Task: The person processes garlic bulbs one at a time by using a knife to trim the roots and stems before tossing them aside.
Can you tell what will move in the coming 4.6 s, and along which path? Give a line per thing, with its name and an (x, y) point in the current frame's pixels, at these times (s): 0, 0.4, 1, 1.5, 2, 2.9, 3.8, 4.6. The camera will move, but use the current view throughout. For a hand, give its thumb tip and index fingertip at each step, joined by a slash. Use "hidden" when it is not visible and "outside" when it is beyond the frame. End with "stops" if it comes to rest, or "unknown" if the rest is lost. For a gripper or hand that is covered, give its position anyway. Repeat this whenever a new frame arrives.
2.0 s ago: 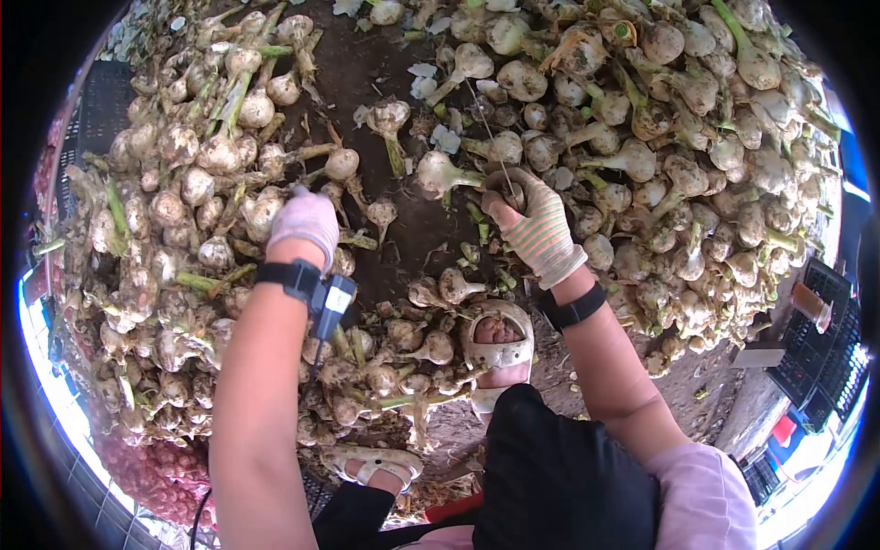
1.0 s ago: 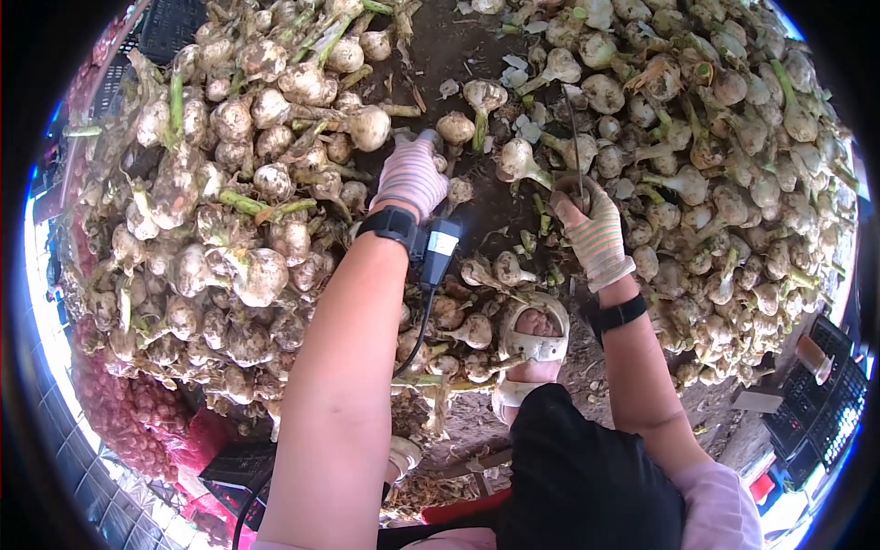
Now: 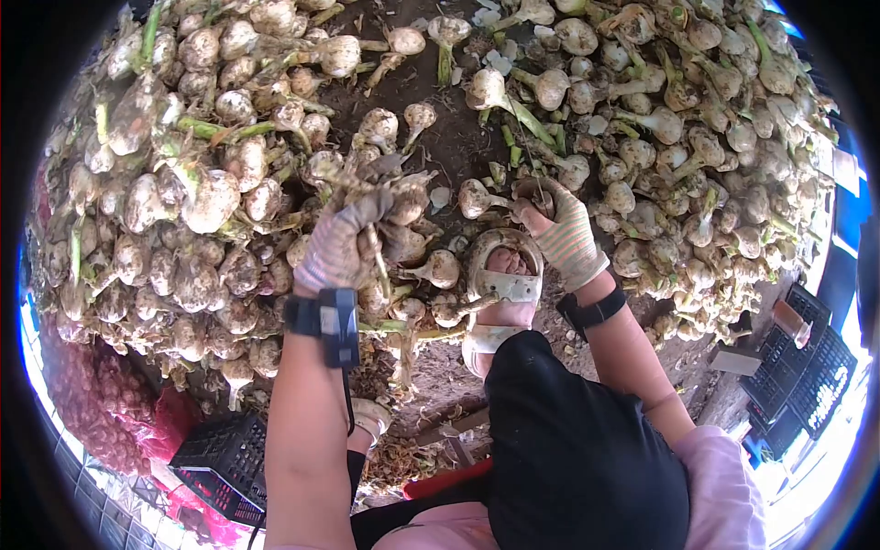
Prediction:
broad steel knife: (535, 176) (508, 164) (533, 76) (502, 127) (477, 281) (431, 368) (412, 371) (526, 231)
small garlic bulb with dry stem: (369, 243) (326, 326) (175, 488) hidden hidden hidden hidden hidden
large garlic bulb with green stem: (485, 89) (485, 89) (485, 89) (459, 107) (396, 253) (429, 338) (414, 324) (451, 429)
left hand: (378, 197)/(387, 180) (356, 329)/(348, 284) (180, 470)/(161, 466) (291, 410)/(283, 385) (364, 273)/(412, 224) (450, 386)/(416, 289) (394, 346)/(398, 289) (478, 478)/(470, 363)
right hand: (519, 207)/(519, 190) (506, 214)/(509, 197) (532, 136)/(536, 118) (504, 181)/(499, 155) (470, 322)/(455, 310) (500, 346)/(498, 321) (488, 352)/(478, 318) (532, 241)/(534, 234)

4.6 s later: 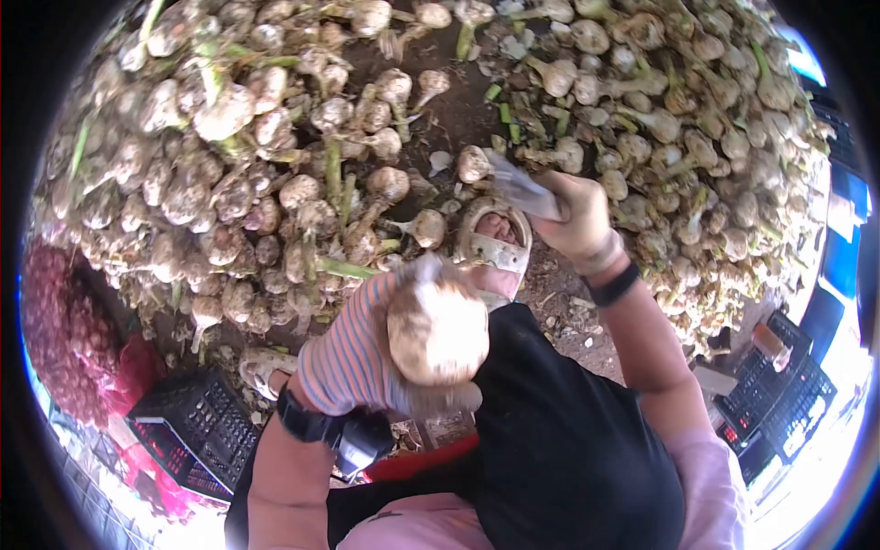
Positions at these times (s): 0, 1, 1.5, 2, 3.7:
broad steel knife: (523, 190) (611, 167) (512, 189) (528, 187) (574, 173)
large garlic bulb with green stem: (437, 327) (805, 250) hidden hidden hidden
dirty white garlic bulb: (473, 164) (473, 164) (458, 177) (441, 175) (699, 280)
left hand: (456, 416)/(459, 280) (587, 207)/(602, 158) (470, 195)/(467, 164) (454, 203)/(440, 169) (605, 303)/(606, 223)
right hand: (527, 201)/(530, 194) (565, 205)/(561, 201) (521, 226)/(526, 213) (511, 233)/(513, 228) (547, 220)/(541, 219)

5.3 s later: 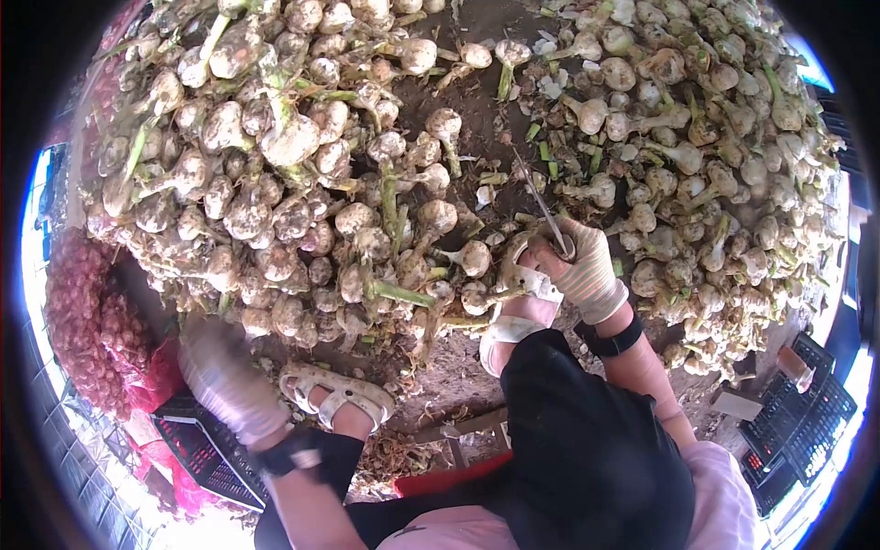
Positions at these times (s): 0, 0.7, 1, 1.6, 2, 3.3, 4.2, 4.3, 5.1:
broad steel knife: (540, 203) (550, 204) (506, 263) (464, 306) (600, 233) (591, 209) (472, 286) (479, 302) (585, 217)
dirty white garlic bulb: (443, 126) (507, 167) (480, 220) (484, 259) (506, 292) hidden hidden hidden hidden
dirty white garlic bulb: (435, 179) (435, 179) (435, 179) (435, 179) (435, 179) hidden (503, 245) (507, 259) (509, 257)
left hand: (216, 339)/(213, 314) (523, 204)/(513, 126) (482, 277)/(481, 201) (497, 300)/(481, 219) (519, 362)/(514, 257) (428, 168)/(433, 152) (497, 312)/(488, 241) (504, 320)/(496, 249) (518, 292)/(519, 215)
right hand: (536, 250)/(536, 238) (563, 242)/(569, 229) (550, 283)/(550, 251) (526, 303)/(527, 271) (574, 253)/(577, 248) (562, 255)/(560, 255) (537, 298)/(543, 273) (535, 303)/(539, 273) (565, 265)/(564, 264)

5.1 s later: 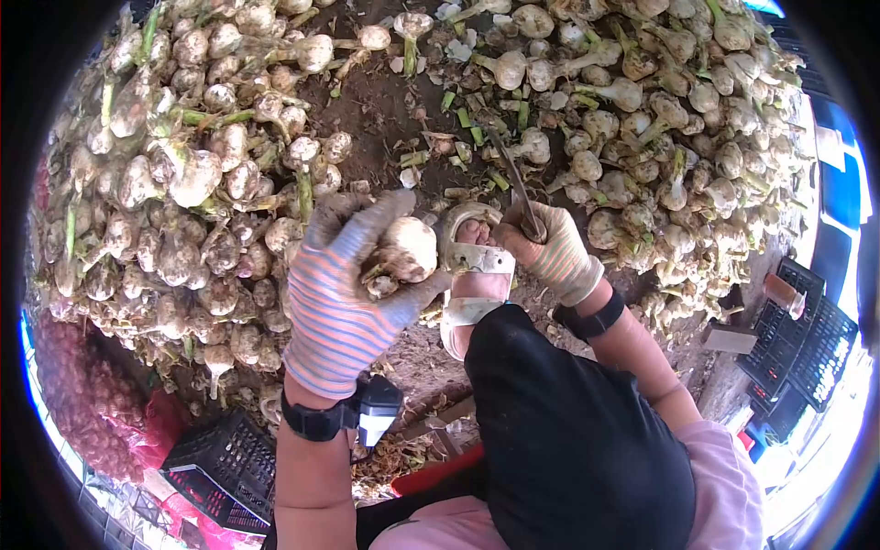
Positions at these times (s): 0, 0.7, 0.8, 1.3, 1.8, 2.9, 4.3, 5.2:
broad steel knife: (512, 179) (486, 240) (467, 227) (554, 170) (446, 238) (507, 182) (409, 289) (403, 278)
dirty white garlic bulb: (404, 250) (384, 258) (380, 269) hidden hidden hidden hidden hidden
dirty white garlic bulb: hidden hidden hidden hidden (394, 223) (333, 257) hidden hidden
dirty white garlic bulb: (420, 285) (420, 285) (420, 285) (420, 285) (420, 285) (420, 285) (420, 251) (370, 241)
left hand: (436, 282)/(411, 198) (333, 237)/(378, 248) (321, 262)/(371, 271) (430, 257)/(427, 199) (419, 260)/(399, 201) (334, 268)/(349, 193) (411, 266)/(409, 238) (419, 307)/(384, 235)
right hand: (499, 236)/(499, 235) (474, 272)/(475, 258) (476, 271)/(475, 256) (516, 229)/(514, 228) (489, 271)/(486, 241) (493, 254)/(495, 256) (467, 286)/(463, 257) (478, 290)/(475, 259)

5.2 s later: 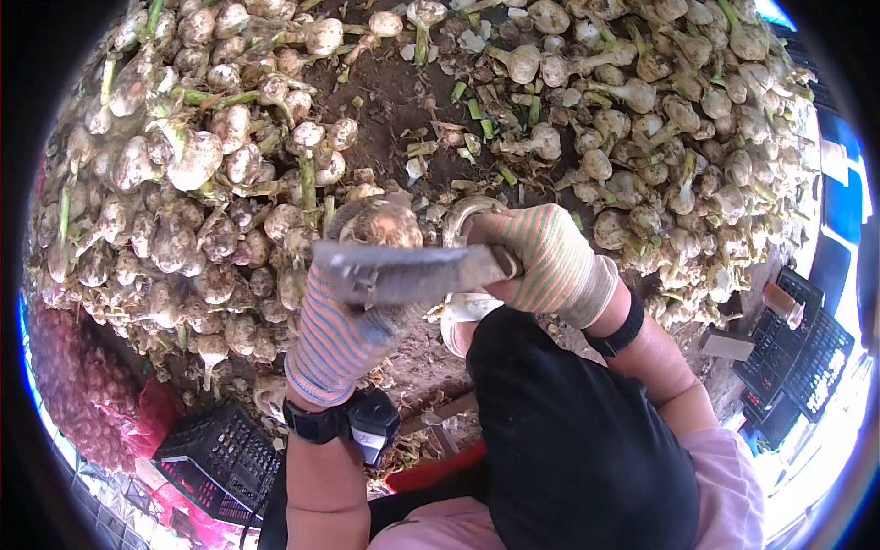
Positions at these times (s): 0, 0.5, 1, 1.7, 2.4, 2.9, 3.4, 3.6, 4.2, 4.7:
broad steel knife: (410, 271) (436, 330) (522, 136) (431, 231) (489, 276) (496, 195) (535, 127) (536, 157) (429, 185) (391, 309)
dirty white garlic bulb: (378, 231) (420, 294) (721, 239) hidden hidden hidden hidden hidden hidden hidden
dirty white garlic bulb: (363, 195) (363, 195) (363, 195) (403, 222) (439, 303) (342, 247) (775, 228) hidden hidden hidden
garlic bulb with long green stem: (307, 136) (307, 136) (307, 136) (307, 136) (307, 136) (307, 136) (307, 136) (316, 147) (360, 197) (393, 247)
left hand: (428, 302)/(394, 225) (440, 323)/(421, 263) (516, 285)/(508, 191) (417, 265)/(396, 193) (473, 324)/(465, 272) (291, 254)/(342, 184) (603, 261)/(579, 151) (326, 160)/(291, 129) (384, 240)/(381, 198) (407, 273)/(389, 219)
right hand: (487, 286)/(486, 253) (480, 293)/(463, 264) (502, 223)/(506, 214) (484, 263)/(482, 235) (485, 279)/(475, 241) (482, 260)/(487, 259) (524, 209)/(511, 200) (505, 219)/(506, 224) (472, 231)/(473, 207) (476, 287)/(471, 255)

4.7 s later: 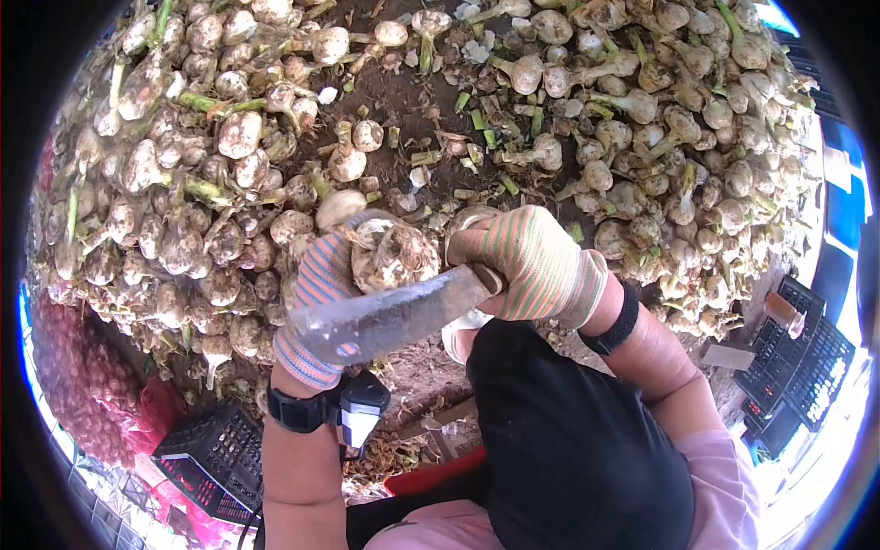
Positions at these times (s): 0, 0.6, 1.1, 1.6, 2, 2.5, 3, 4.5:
broad steel knife: (392, 316) (513, 182) (525, 195) (553, 165) (517, 178) (457, 209) (475, 238) (520, 166)
garlic bulb with long green stem: (395, 257) (415, 306) (371, 288) (783, 313) hidden hidden hidden hidden
large garlic bulb with green stem: (202, 167) (202, 167) (202, 167) (332, 173) (417, 185) (381, 263) (394, 222) (660, 264)
left hand: (408, 282)/(391, 230) (453, 392)/(439, 252) (288, 247)/(354, 219) (522, 186)/(488, 135) (416, 178)/(396, 162) (396, 281)/(394, 231) (373, 283)/(352, 223) (525, 323)/(518, 234)
right hand: (474, 296)/(470, 266) (512, 231)/(510, 220) (477, 271)/(485, 272) (517, 232)/(514, 238) (500, 232)/(500, 233) (480, 243)/(480, 225) (456, 270)/(456, 254) (508, 218)/(496, 213)

